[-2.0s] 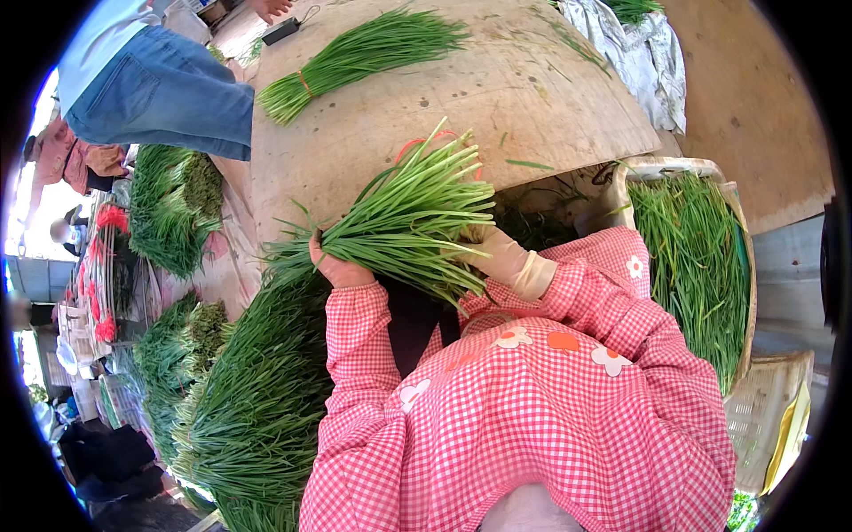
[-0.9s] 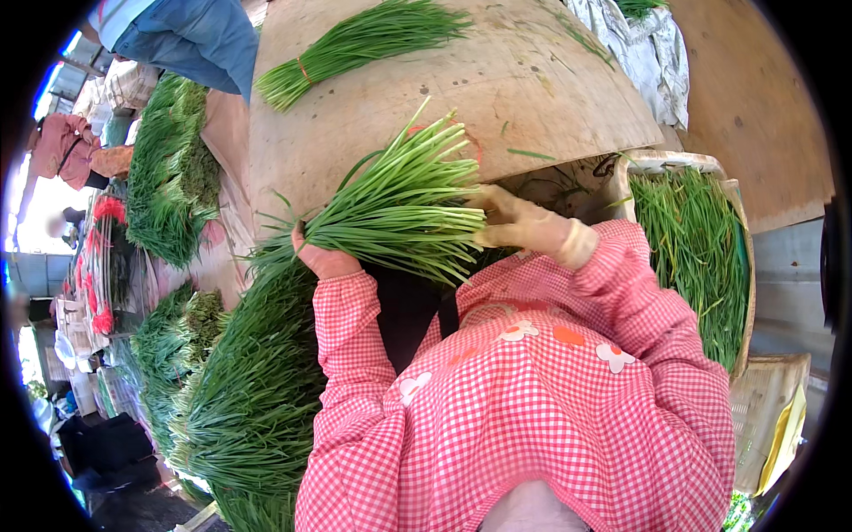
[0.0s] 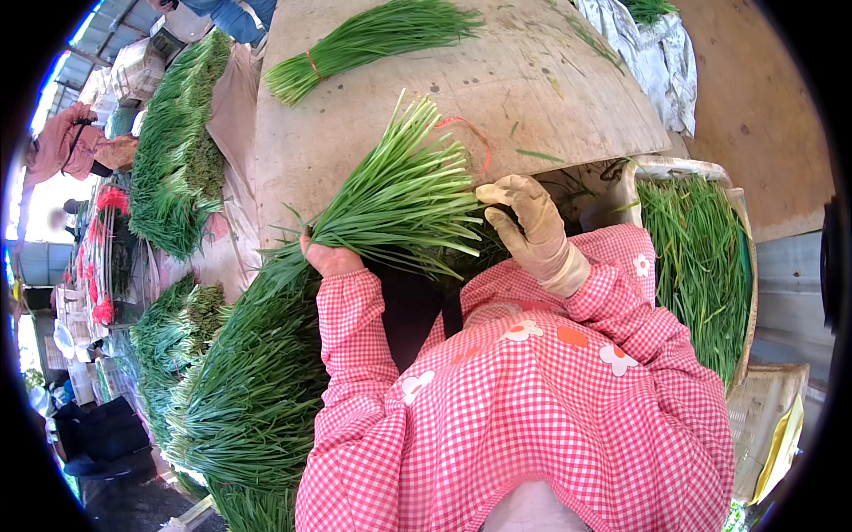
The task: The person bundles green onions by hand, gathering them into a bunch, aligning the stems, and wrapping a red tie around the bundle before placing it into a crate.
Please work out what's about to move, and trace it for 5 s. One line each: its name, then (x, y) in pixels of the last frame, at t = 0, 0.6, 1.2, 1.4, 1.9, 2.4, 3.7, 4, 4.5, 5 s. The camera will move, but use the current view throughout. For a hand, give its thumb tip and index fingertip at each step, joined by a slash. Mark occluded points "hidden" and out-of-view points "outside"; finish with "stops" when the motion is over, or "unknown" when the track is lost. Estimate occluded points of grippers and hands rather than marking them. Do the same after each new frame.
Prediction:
untied bunch of green onions: (379, 210) (380, 210) (388, 215) (389, 218) (393, 221) (389, 213) (390, 193) (406, 189) (384, 195) (334, 218)
left hand: (303, 224)/(315, 205) (307, 223)/(318, 206) (311, 219)/(322, 211) (315, 213)/(328, 208) (315, 216)/(326, 211) (312, 217)/(323, 206) (302, 201)/(315, 185) (312, 197)/(324, 188) (295, 182)/(300, 186) (247, 183)/(252, 185)
right hand: (491, 213)/(488, 194) (430, 238)/(437, 239) (506, 204)/(502, 194) (468, 225)/(462, 212) (538, 207)/(531, 212) (461, 247)/(448, 230) (485, 279)/(484, 245) (426, 285)/(419, 283) (528, 215)/(521, 202) (463, 283)/(430, 254)

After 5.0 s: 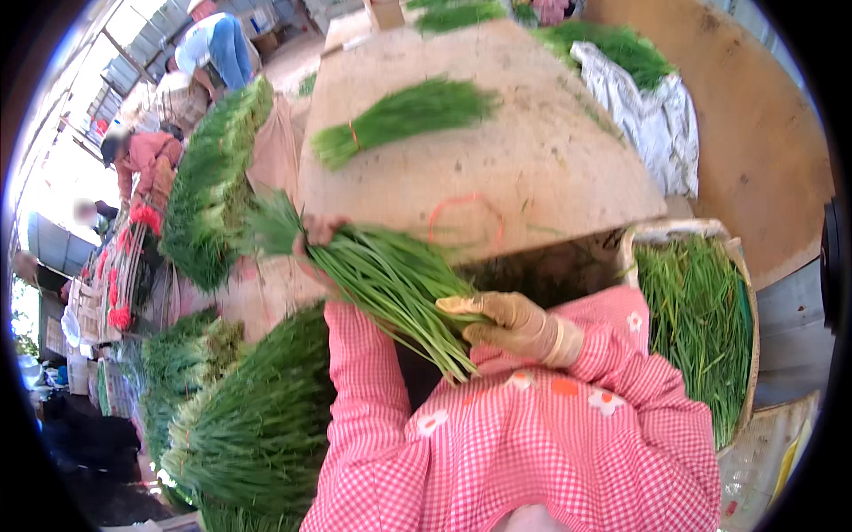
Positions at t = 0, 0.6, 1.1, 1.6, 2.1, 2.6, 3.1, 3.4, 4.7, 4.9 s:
untied bunch of green onions: (370, 273) (378, 292) (372, 282) (382, 283) (389, 279) (421, 222) (536, 221) (571, 222) (524, 239) (530, 238)
left hand: (301, 232)/(305, 234) (300, 248)/(303, 250) (298, 246)/(305, 244) (316, 232)/(321, 232) (323, 226)/(328, 226) (408, 173)/(420, 175) (509, 167)/(519, 171) (539, 260)/(553, 252) (531, 299)/(539, 291) (533, 305)/(544, 293)
right hand: (474, 333)/(448, 308) (474, 289)/(471, 294) (510, 314)/(510, 309) (471, 322)/(472, 319) (469, 304)/(468, 307) (503, 268)/(494, 217) (531, 246)/(516, 237) (565, 218)/(555, 230) (525, 307)/(533, 274) (539, 310)/(539, 286)

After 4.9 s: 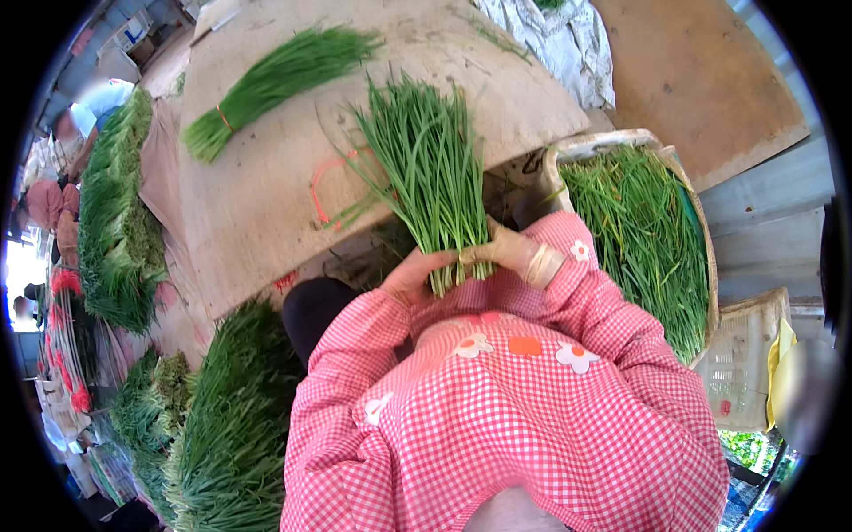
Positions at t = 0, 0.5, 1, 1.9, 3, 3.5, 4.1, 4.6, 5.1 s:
untied bunch of green onions: (433, 180) (421, 170) (421, 160) (433, 163) (424, 168) (428, 172) (450, 156) (432, 174) (423, 176)
left hand: (455, 254)/(464, 237) (448, 255)/(452, 238) (458, 242)/(453, 238) (450, 227)/(454, 228) (448, 245)/(462, 243) (456, 249)/(460, 240) (460, 252)/(445, 230) (458, 251)/(459, 239) (437, 244)/(453, 235)
right hand: (463, 258)/(456, 230) (455, 262)/(455, 215) (477, 230)/(475, 232) (458, 235)/(459, 231) (445, 278)/(449, 308) (473, 232)/(486, 237) (432, 227)/(456, 210) (545, 110)/(542, 117) (498, 231)/(497, 213)

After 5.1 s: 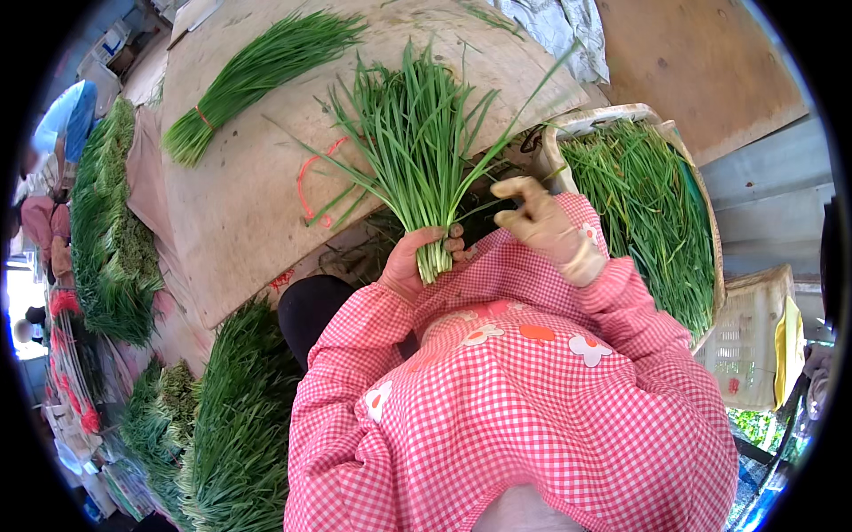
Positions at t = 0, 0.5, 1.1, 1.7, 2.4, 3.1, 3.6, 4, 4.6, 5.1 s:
untied bunch of green onions: (419, 160) (426, 156) (407, 145) (481, 83) (481, 124) (430, 166) (419, 165) (437, 163) (452, 172) (433, 175)
left hand: (439, 231)/(455, 221) (450, 244)/(461, 225) (443, 236)/(451, 221) (436, 162)/(406, 118) (458, 220)/(444, 183) (448, 264)/(448, 239) (436, 257)/(440, 237) (450, 267)/(448, 244) (460, 268)/(453, 243) (446, 259)/(448, 247)
right hand: (503, 216)/(501, 196) (519, 162)/(515, 163) (659, 127)/(655, 139) (462, 206)/(445, 176) (459, 190)/(438, 169) (539, 87)/(530, 87) (459, 249)/(451, 222) (529, 173)/(522, 172) (450, 200)/(465, 203) (535, 153)/(546, 137)

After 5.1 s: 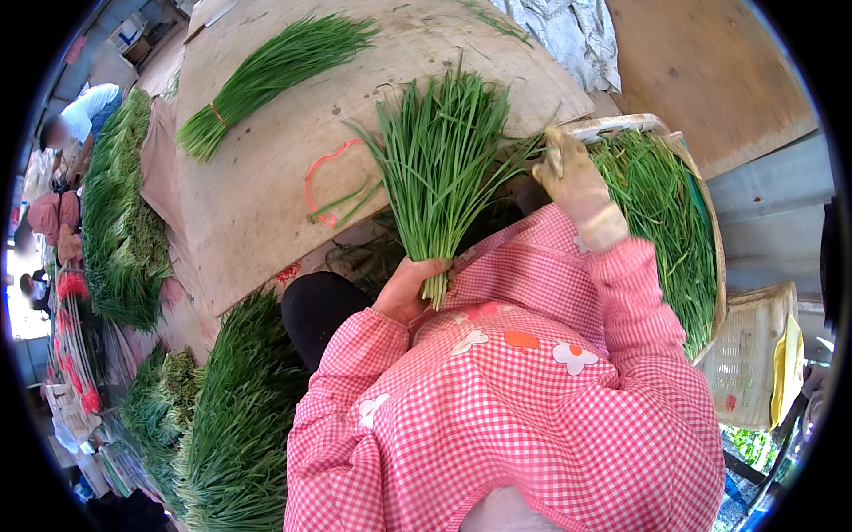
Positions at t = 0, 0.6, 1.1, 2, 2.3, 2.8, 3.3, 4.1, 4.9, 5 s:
untied bunch of green onions: (437, 180) (476, 194) (417, 143) (281, 242) (274, 246) (268, 245) (272, 247) (284, 239) (284, 233) (281, 229)
single green onion stalk: (359, 202) (359, 202) (359, 202) (359, 202) (359, 202) (339, 203) (254, 281) hidden hidden hidden
left hand: (446, 261)/(448, 250) (478, 272)/(490, 268) (426, 250)/(432, 195) (319, 240)/(324, 234) (289, 254)/(291, 229) (282, 252)/(285, 225) (280, 247)/(287, 211) (289, 246)/(301, 206) (310, 237)/(311, 208) (310, 237)/(310, 206)
right hand: (537, 162)/(549, 146) (482, 254)/(429, 231) (446, 259)/(429, 233) (438, 306)/(431, 285) (400, 220)/(380, 191) (379, 201)/(377, 184) (349, 272)/(329, 239) (365, 288)/(374, 266) (398, 282)/(394, 269) (401, 286)/(398, 276)

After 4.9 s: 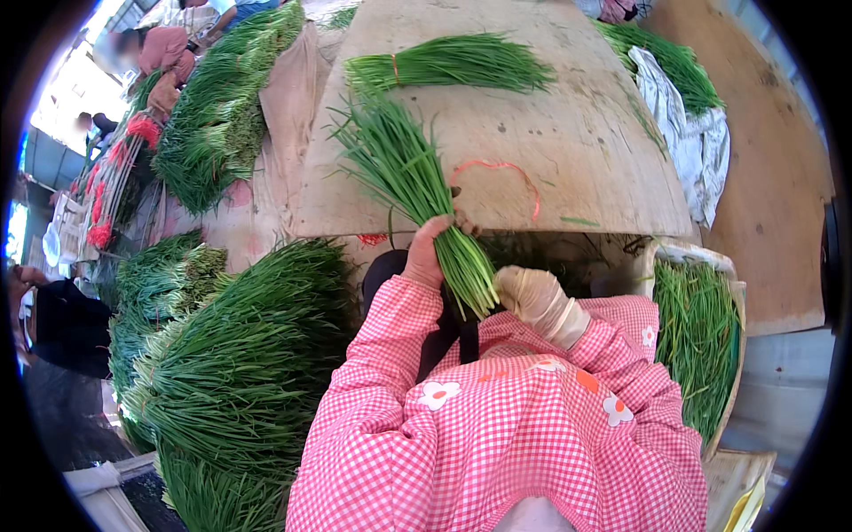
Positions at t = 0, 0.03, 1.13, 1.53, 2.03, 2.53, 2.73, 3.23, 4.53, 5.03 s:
untied bunch of green onions: (421, 199) (420, 194) (514, 182) (525, 184) (502, 180) (634, 111) (618, 102) (460, 155) (375, 195) (386, 194)
left hand: (445, 216)/(454, 193) (445, 216)/(454, 191) (522, 269)/(523, 244) (524, 270)/(523, 250) (523, 258)/(522, 242) (631, 190)/(630, 165) (620, 178)/(618, 158) (475, 146)/(472, 126) (362, 183)/(371, 158) (381, 179)/(384, 157)
right hand: (499, 293)/(500, 280) (498, 297)/(500, 288) (551, 247)/(563, 242) (569, 185)/(573, 185) (562, 279)/(555, 254) (617, 173)/(623, 142) (603, 163)/(604, 135) (559, 228)/(558, 221) (535, 289)/(535, 283) (503, 267)/(509, 265)

